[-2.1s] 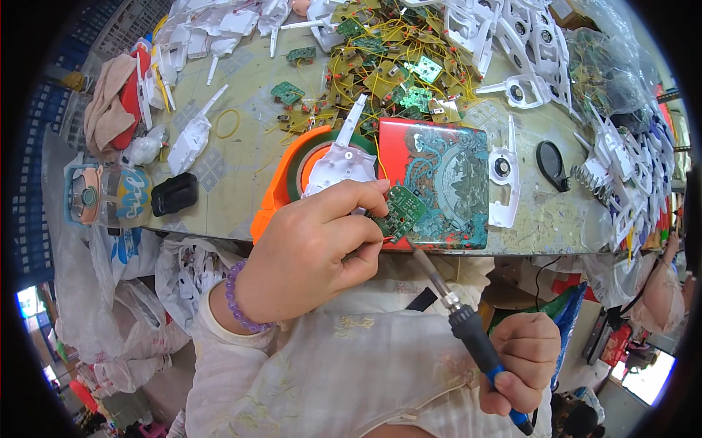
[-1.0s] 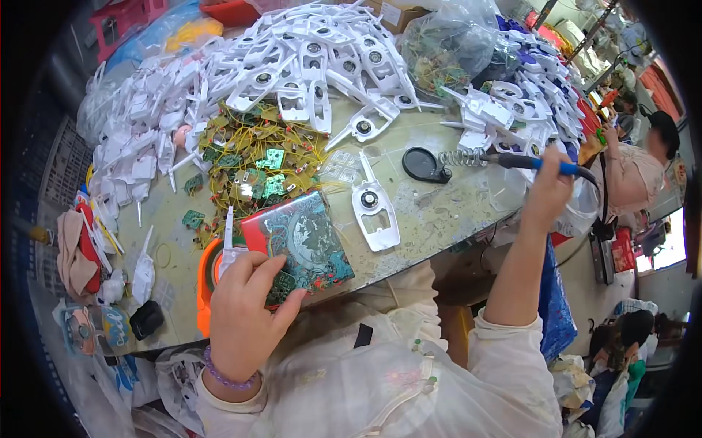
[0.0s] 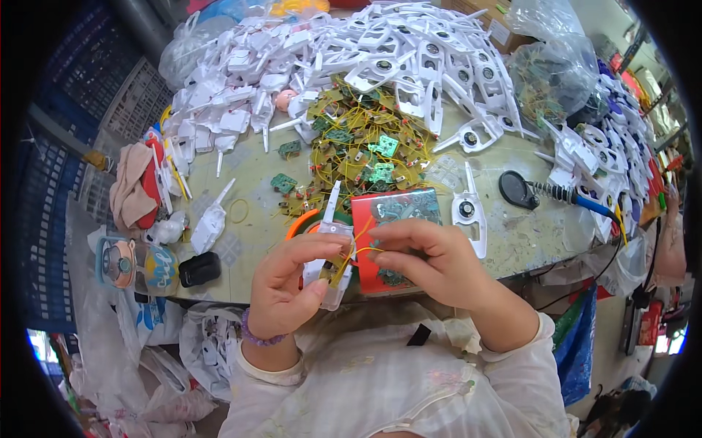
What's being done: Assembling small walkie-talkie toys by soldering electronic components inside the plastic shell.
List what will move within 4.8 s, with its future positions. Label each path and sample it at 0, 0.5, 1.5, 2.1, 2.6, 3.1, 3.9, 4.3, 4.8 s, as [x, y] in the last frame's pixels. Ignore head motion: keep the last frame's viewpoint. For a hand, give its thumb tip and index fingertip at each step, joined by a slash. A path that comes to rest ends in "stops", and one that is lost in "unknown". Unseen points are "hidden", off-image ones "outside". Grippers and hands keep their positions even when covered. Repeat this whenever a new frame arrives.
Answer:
blue and black soldering iron: [570, 197] [570, 197] [570, 197] [570, 197] [570, 197] [570, 197] [637, 245] [568, 282] [499, 282]
green circuit board with yellow wires: [339, 269] [345, 266] [356, 287] [358, 295] [360, 302] [360, 300] hidden hidden hidden
white walkie-talkie back shell: [330, 254] [326, 256] [331, 249] [329, 212] stops
white front shell with speaker: [468, 217] [468, 217] [468, 209] [416, 261] [410, 265] [411, 246] stops
left hand: [317, 288]/[334, 250] [333, 279]/[345, 244] [345, 268]/[343, 260] [361, 282]/[362, 272] [363, 276]/[363, 266] [358, 280]/[356, 275] [385, 276]/[382, 271] [390, 254]/[384, 249] [390, 254]/[383, 255]
right hand: [382, 262]/[370, 233] [384, 262]/[360, 241] [468, 257]/[478, 253] [436, 314]/[452, 296] [420, 268]/[420, 249] [457, 236]/[459, 221] [655, 263]/[653, 253] [613, 329]/[602, 295] [545, 339]/[539, 297]

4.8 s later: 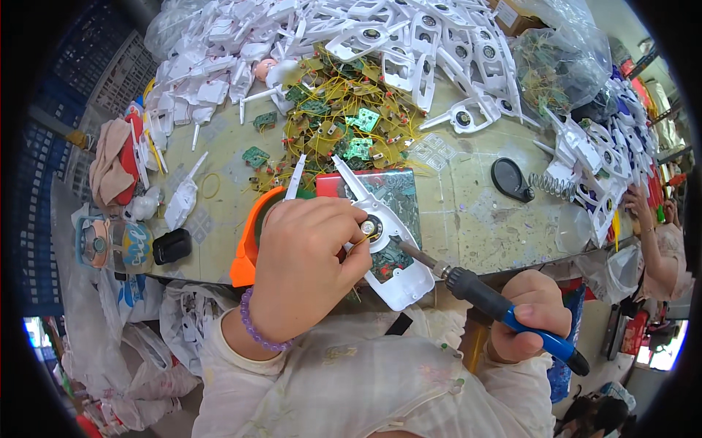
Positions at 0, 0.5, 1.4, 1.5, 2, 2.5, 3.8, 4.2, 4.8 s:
blue and black soldering iron: [477, 292] [460, 286] [444, 308] [447, 309] [493, 292] [483, 294] [456, 290] [454, 286] [488, 279]
left hand: [357, 242]/[349, 243] [357, 244]/[348, 247] [360, 245]/[352, 250] [360, 246]/[352, 250] [354, 261]/[356, 245] [350, 272]/[344, 263] [360, 247]/[355, 245] stops
right hand: [522, 365]/[522, 314] [505, 355]/[511, 303] [458, 379]/[477, 341] [467, 383]/[487, 342] [533, 367]/[534, 323] [523, 368]/[523, 322] [481, 370]/[492, 319] [483, 365]/[490, 314] [524, 361]/[525, 309]

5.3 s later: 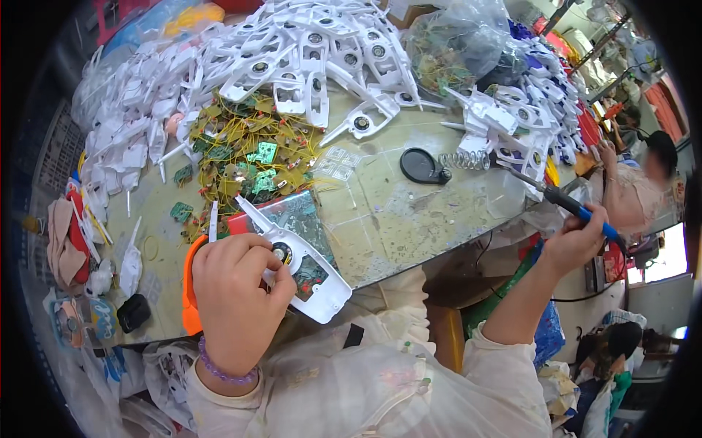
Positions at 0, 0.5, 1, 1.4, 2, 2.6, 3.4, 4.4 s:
blue and black soldering iron: [563, 200] [485, 155] stops
green circuit board with yellow wires: hidden [277, 310] [286, 310] [225, 296] [224, 296] [228, 303] hidden hidden
white walkie-talkie back shell: [213, 232] [213, 232] [213, 232] [219, 278] [220, 272] [230, 274] [139, 383] hidden
white front shell with speaker: [294, 263] [294, 263] [289, 263] [213, 279] [221, 272] [227, 278] [139, 378] hidden
left hand: [276, 271]/[271, 271] [244, 273]/[230, 269] [284, 324]/[276, 306] [225, 307]/[220, 293] [201, 299]/[191, 281] [255, 309]/[210, 245] [157, 387]/[124, 380] [141, 198]/[133, 200]
right hand: [602, 212]/[590, 206] [497, 162]/[504, 156] [331, 305]/[339, 262] [267, 310]/[234, 323] [258, 340]/[228, 331] [294, 356]/[272, 354] [319, 344]/[303, 346] [373, 260]/[368, 254]

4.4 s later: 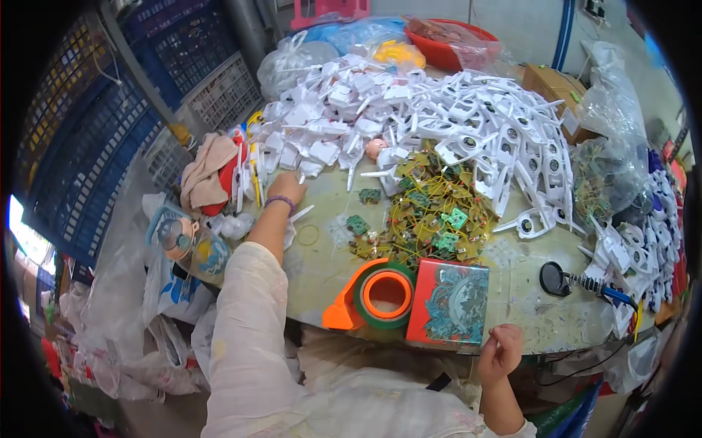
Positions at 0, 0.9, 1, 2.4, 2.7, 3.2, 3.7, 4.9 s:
white walkie-talkie back shell: hidden [378, 285] [379, 286] [391, 290] [391, 280] [395, 278] [394, 280] [396, 286]
green circuit board with yellow wires: hidden hidden hidden [459, 302] [442, 311] stops
left hand: [305, 186]/[295, 182] [377, 232]/[377, 210] [377, 229]/[375, 207] [376, 315]/[398, 312] [393, 326]/[408, 317] [410, 324]/[414, 315] [411, 326]/[413, 314] [410, 330]/[412, 321]
right hand: [491, 337]/[493, 331] [481, 334]/[485, 327] [481, 334]/[485, 327] [468, 304]/[474, 283] [463, 306]/[470, 288] [446, 336]/[456, 330] [435, 335]/[443, 330] [429, 337]/[436, 328]

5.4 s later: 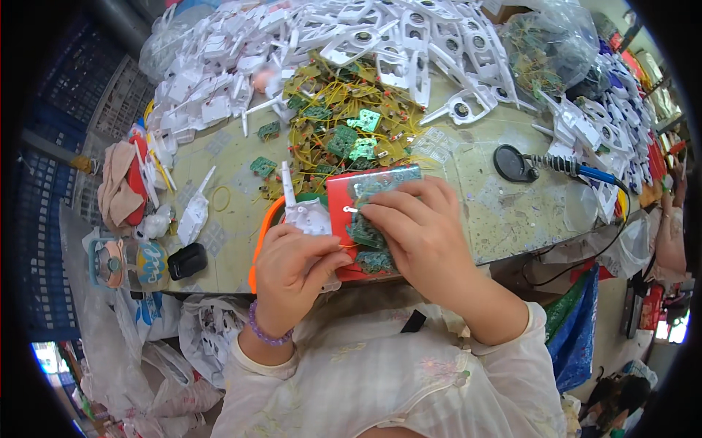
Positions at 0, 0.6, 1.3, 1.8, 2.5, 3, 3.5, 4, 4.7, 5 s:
blue and black soldering iron: [573, 168] [573, 168] [572, 165] [636, 221] [521, 263] [435, 299] [418, 311] [414, 312] [428, 313] [443, 305]
green circuit board with yellow wires: [367, 228] [361, 229] [363, 223] [367, 222] [354, 222] stops
left hand: [341, 261]/[339, 250] [339, 260]/[336, 253] [349, 258]/[345, 256] [350, 260]/[344, 259] [329, 253]/[330, 250] [331, 258]/[333, 254] stops
right hand: [385, 232]/[371, 210] [604, 180]/[604, 184] [597, 153]/[590, 156] [667, 258]/[666, 241] [602, 278]/[583, 258] [503, 363]/[501, 326] [445, 379]/[465, 347] [437, 381]/[454, 350] [444, 380]/[465, 351] [458, 374]/[484, 343]

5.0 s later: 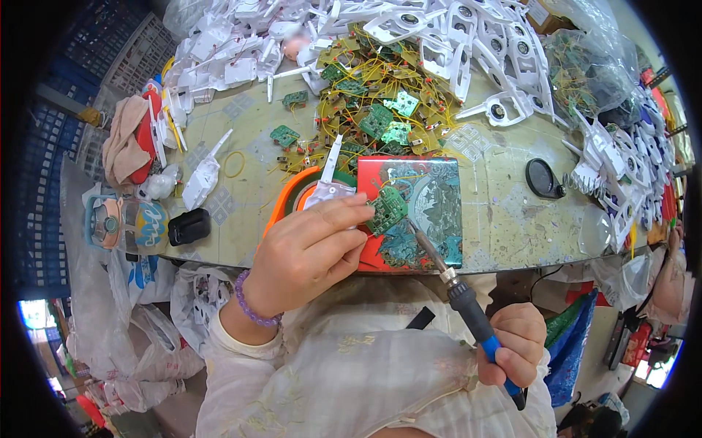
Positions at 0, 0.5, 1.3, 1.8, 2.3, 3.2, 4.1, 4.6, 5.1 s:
blue and black soldering iron: [471, 312] [485, 305] [487, 302] [487, 299] [487, 306] [471, 303] [462, 299] [455, 307] [499, 294]
green circuit board with yellow wires: [386, 210] [384, 208] [384, 208] [395, 200] [375, 216] [367, 219] [372, 218] [371, 218] hidden
left hand: [357, 244]/[359, 237] [326, 262]/[342, 259] [348, 272]/[357, 263] [380, 240]/[385, 229] [362, 249]/[367, 238] [360, 248]/[362, 241] [364, 250]/[363, 242] [369, 248]/[362, 242] unknown
right hand: [467, 383]/[499, 355] [487, 377]/[513, 346] [492, 371]/[515, 341] [510, 373]/[522, 339] [522, 377]/[527, 340] [515, 372]/[520, 334] [508, 380]/[514, 335] [470, 380]/[496, 348] [526, 374]/[539, 332]

